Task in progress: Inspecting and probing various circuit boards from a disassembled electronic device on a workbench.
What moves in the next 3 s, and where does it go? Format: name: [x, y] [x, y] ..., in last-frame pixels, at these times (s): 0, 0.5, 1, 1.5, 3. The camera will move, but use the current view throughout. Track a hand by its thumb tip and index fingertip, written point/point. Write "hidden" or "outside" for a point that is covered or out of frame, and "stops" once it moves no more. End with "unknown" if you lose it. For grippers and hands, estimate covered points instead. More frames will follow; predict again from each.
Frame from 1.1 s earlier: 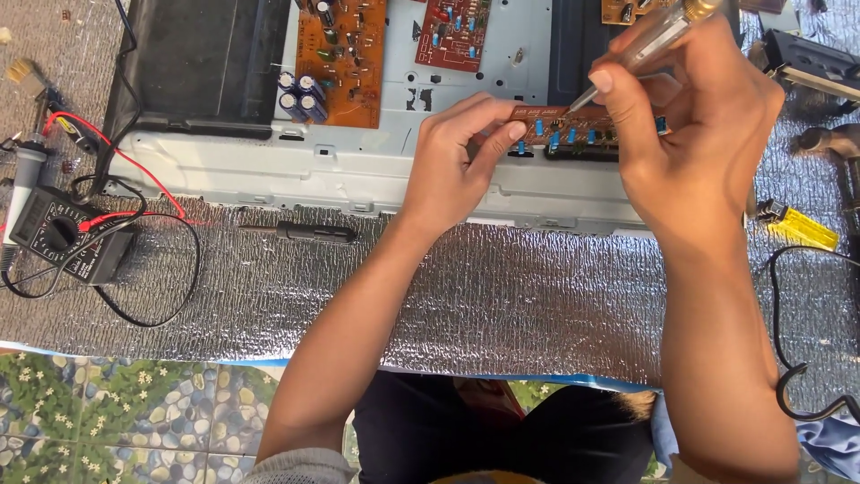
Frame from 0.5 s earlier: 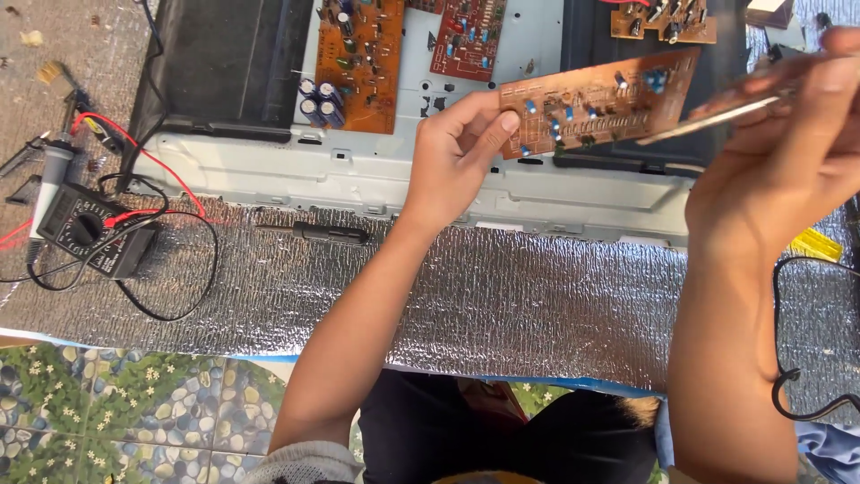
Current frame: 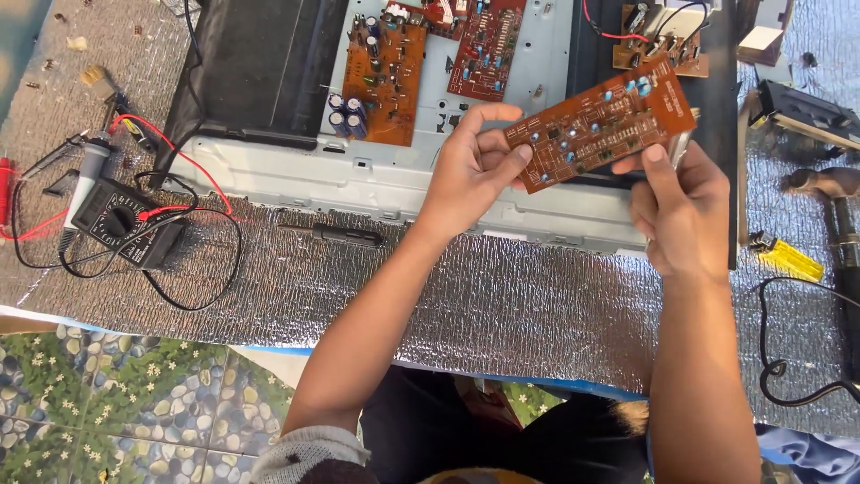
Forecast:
brown circuit board with blue capacitors: [601, 125] [551, 105] [563, 119] [571, 108] [557, 82]
clear tester screwdriver: [680, 148] [605, 143] [646, 141] [652, 127] [604, 124]
left hand: [527, 152]/[519, 118] [536, 158]/[522, 147] [515, 141]/[508, 133] [499, 106]/[454, 59] [511, 90]/[465, 55]
right hand: [654, 144]/[641, 166] [571, 161]/[577, 149] [606, 158]/[605, 139] [618, 139]/[611, 125] [570, 144]/[600, 123]

